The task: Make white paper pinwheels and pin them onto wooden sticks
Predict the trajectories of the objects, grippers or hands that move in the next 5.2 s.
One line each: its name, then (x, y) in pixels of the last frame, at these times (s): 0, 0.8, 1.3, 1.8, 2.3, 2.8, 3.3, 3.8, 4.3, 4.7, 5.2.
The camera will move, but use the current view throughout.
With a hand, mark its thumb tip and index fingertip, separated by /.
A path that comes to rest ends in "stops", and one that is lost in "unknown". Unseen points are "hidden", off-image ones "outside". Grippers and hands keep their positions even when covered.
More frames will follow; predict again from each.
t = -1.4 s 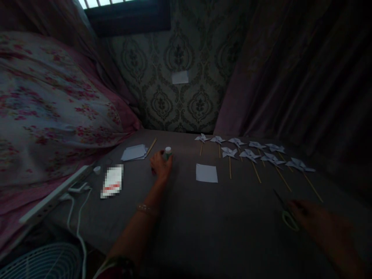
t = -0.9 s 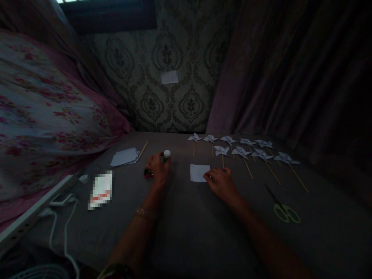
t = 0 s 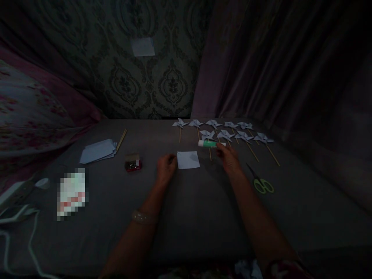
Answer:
green and white glue stick: (211, 144) (190, 151) (189, 152) (189, 151) (189, 151) (189, 151) (188, 150) (191, 150) (194, 148) (190, 151) (190, 151)
left hand: (175, 158)/(177, 157) (183, 165)/(185, 163) (183, 165)/(186, 164) (183, 165)/(186, 164) (183, 165)/(185, 163) (183, 165)/(184, 163) (183, 165)/(184, 163) stops
right hand: (217, 144)/(218, 146) (187, 148)/(191, 150) (186, 149)/(188, 150) (186, 151)/(188, 151) (185, 151)/(189, 152) (185, 152)/(189, 150) (186, 152)/(188, 150) (189, 152)/(190, 151) (192, 147)/(194, 147) (187, 151)/(189, 150) (187, 154)/(188, 151)

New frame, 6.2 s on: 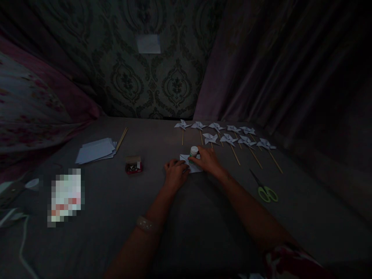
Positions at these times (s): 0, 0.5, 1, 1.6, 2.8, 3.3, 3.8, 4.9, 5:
green and white glue stick: (193, 155) (193, 154) (206, 147) (192, 162) (148, 150) stops
white paper square with diagonal cuts: (191, 164) (191, 164) (191, 164) (191, 164) (191, 164) (191, 164) (191, 164) (185, 156) (183, 152)
left hand: (189, 170)/(190, 167) (189, 170)/(190, 167) (187, 167)/(189, 164) (195, 166)/(193, 155) (152, 151)/(147, 148) (151, 154)/(145, 149) (153, 154)/(142, 146) (185, 158)/(182, 159) (184, 151)/(180, 155)
right hand: (190, 158)/(193, 154) (191, 158)/(192, 155) (208, 141)/(209, 147) (191, 157)/(189, 161) (186, 170)/(186, 170) (199, 164)/(201, 163) (199, 169)/(202, 167) (203, 163)/(204, 159) (213, 158)/(212, 154)

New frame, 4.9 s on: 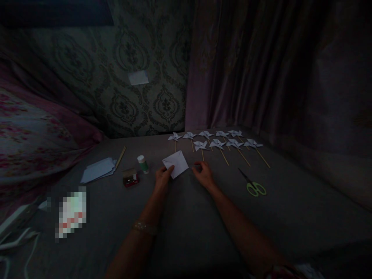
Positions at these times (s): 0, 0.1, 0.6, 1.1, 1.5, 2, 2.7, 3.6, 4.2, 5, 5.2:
white paper square with diagonal cuts: (176, 164) (172, 160) (167, 133) (164, 138) (164, 139) (172, 141) (172, 142) (173, 142) (176, 146) (176, 143) (176, 143)
left hand: (176, 166)/(174, 167) (172, 160)/(170, 164) (165, 138)/(164, 136) (165, 140)/(162, 141) (166, 140)/(164, 140) (173, 142)/(171, 142) (173, 142)/(172, 142) (176, 145)/(175, 143) (176, 148)/(174, 146) (175, 144)/(174, 145) (178, 144)/(178, 145)
right hand: (194, 168)/(194, 165) (199, 162)/(198, 159) (177, 151)/(173, 146) (172, 148)/(171, 147) (173, 150)/(171, 148) (178, 143)/(178, 144) (178, 144)/(179, 146) (179, 145)/(179, 147) (182, 137)/(180, 141) (178, 143)/(178, 142) (178, 141)/(178, 140)

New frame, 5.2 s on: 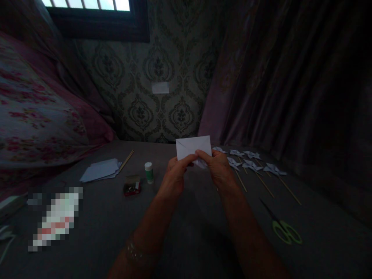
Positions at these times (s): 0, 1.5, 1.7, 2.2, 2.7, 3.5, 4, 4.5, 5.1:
left hand: (196, 155)/(195, 155) (196, 154)/(193, 154) (193, 154)/(190, 154) (187, 153)/(184, 152) (190, 155)/(188, 153) (191, 155)/(188, 153) (193, 156)/(190, 154) (196, 155)/(194, 154) (197, 154)/(196, 151)
right hand: (196, 151)/(195, 150) (197, 149)/(196, 150) (209, 142)/(205, 144) (207, 161)/(200, 160) (207, 161)/(203, 160) (208, 161)/(204, 159) (205, 159)/(204, 158) (202, 157)/(203, 157) (202, 152)/(203, 153)

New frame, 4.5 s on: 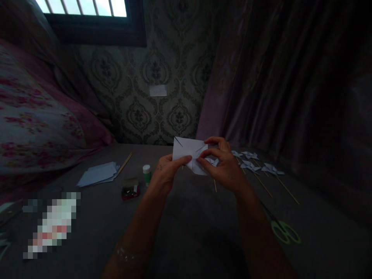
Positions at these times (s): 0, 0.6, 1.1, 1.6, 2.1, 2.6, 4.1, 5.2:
white paper square with diagonal cuts: (191, 156) (193, 154) (194, 154) (195, 154) (195, 155) (191, 156) (195, 168) (192, 153)
left hand: (193, 157)/(191, 156) (194, 156)/(193, 153) (196, 157)/(195, 155) (197, 157)/(196, 154) (197, 158)/(197, 155) (193, 158)/(192, 157) (196, 172)/(196, 171) (192, 157)/(191, 157)
right hand: (199, 159)/(200, 159) (199, 154)/(200, 155) (199, 153)/(200, 155) (200, 154)/(200, 156) (200, 156)/(201, 158) (197, 156)/(197, 157) (199, 170)/(195, 167) (194, 155)/(195, 152)

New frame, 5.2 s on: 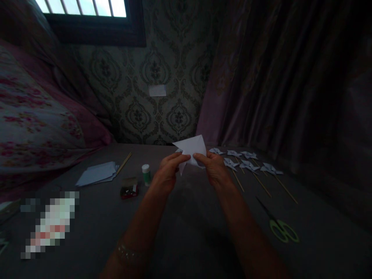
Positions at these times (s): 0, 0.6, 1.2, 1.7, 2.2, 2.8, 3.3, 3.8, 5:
left hand: (191, 156)/(190, 156) (189, 156)/(188, 158) (180, 155)/(179, 156) (182, 157)/(180, 156) (184, 158)/(182, 160) (190, 158)/(191, 159) (191, 159)/(193, 158) stops
right hand: (193, 154)/(194, 152) (190, 154)/(190, 153) (202, 147)/(199, 146) (201, 161)/(195, 161) (197, 165)/(193, 164) (198, 157)/(197, 159) stops

